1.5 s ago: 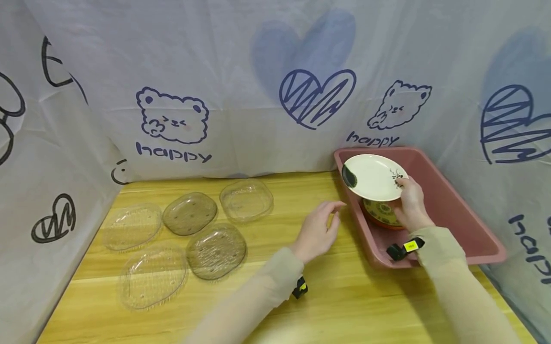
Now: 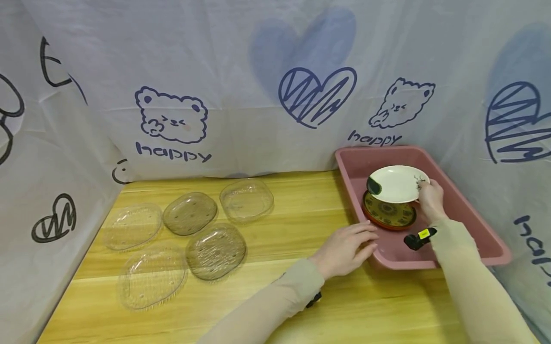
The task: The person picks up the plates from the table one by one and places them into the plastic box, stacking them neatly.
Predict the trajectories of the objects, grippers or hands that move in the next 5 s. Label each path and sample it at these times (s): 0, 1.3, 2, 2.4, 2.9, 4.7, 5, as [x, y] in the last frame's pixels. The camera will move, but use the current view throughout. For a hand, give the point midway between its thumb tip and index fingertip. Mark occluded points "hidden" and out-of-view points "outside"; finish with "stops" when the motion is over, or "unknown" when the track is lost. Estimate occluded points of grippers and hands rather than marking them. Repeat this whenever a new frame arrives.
white plate with green and floral pattern: [398, 184] [394, 201] [393, 203] [392, 204] [390, 205] hidden [390, 206]
right hand: [410, 178] [406, 191] unknown

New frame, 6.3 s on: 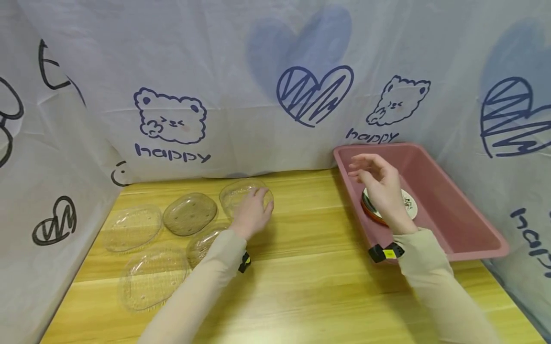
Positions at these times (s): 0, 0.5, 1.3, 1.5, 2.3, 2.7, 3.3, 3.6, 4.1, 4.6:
clear plastic plate: [246, 199] [246, 199] [247, 199] [247, 198] [255, 206] [269, 213] [279, 224] stops
left hand: [269, 193] [245, 197] [242, 206] [243, 208] [252, 212] [263, 218] [264, 206] [260, 211] [260, 216] [260, 217]
right hand: [350, 165] [306, 188] [293, 203] [293, 204] [298, 206] stops

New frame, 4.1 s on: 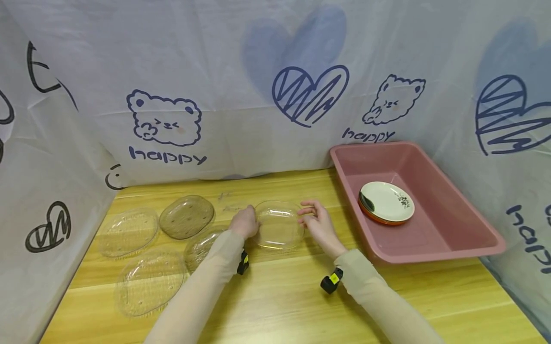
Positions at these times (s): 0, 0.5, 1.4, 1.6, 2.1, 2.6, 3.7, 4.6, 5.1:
clear plastic plate: [278, 225] [279, 225] [281, 223] [282, 221] [282, 214] [282, 201] [285, 208] [296, 200] [316, 184]
left hand: [257, 217] [257, 218] [259, 213] [259, 211] [258, 204] [258, 195] [262, 201] [263, 195] [276, 191]
right hand: [299, 209] [298, 209] [303, 209] [305, 206] [312, 202] [306, 195] [301, 206] [314, 200] [332, 185]

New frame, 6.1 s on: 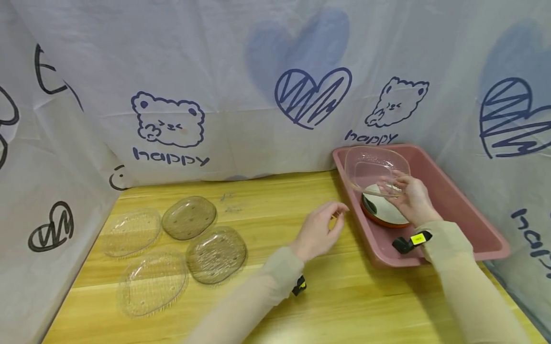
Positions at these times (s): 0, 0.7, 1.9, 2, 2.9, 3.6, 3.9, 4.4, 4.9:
clear plastic plate: [377, 172] [394, 177] [393, 192] [393, 192] hidden [392, 196] stops
left hand: [340, 211] [373, 239] stops
right hand: [383, 172] [401, 175] [398, 186] [397, 186] unknown

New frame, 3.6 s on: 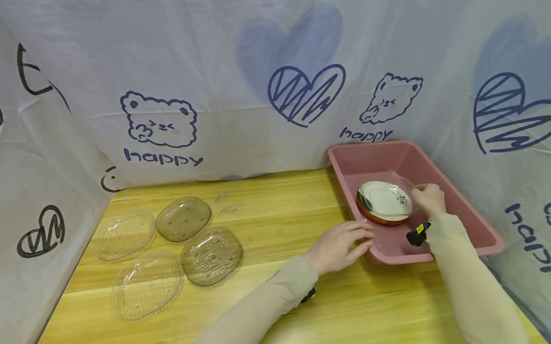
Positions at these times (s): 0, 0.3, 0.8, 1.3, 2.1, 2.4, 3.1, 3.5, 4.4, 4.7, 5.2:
right hand: [404, 189] [405, 191] [400, 194] [400, 194] [400, 192] [402, 192] [388, 169] [359, 163] [292, 191] [278, 207] [269, 222]

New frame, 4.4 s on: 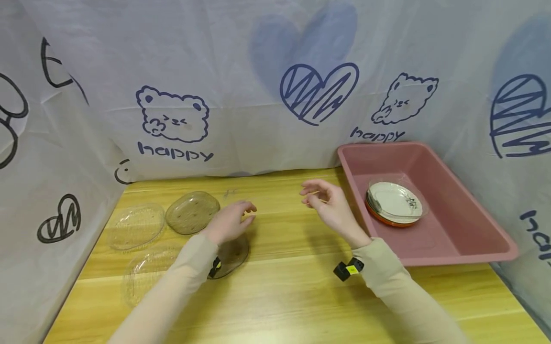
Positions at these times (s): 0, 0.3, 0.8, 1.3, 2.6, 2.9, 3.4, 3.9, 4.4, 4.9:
smoky brown plastic plate: [223, 251] [223, 251] [223, 251] [221, 250] [256, 247] [261, 246] [261, 247] [261, 247] [263, 246] [266, 244]
left hand: [255, 212] [243, 215] [233, 218] [229, 219] [244, 222] [246, 222] [244, 232] [244, 235] [246, 231] [253, 226]
right hand: [301, 190] [286, 205] [277, 219] [276, 225] [288, 223] [288, 222] [286, 221] [284, 223] [287, 223] [292, 222]

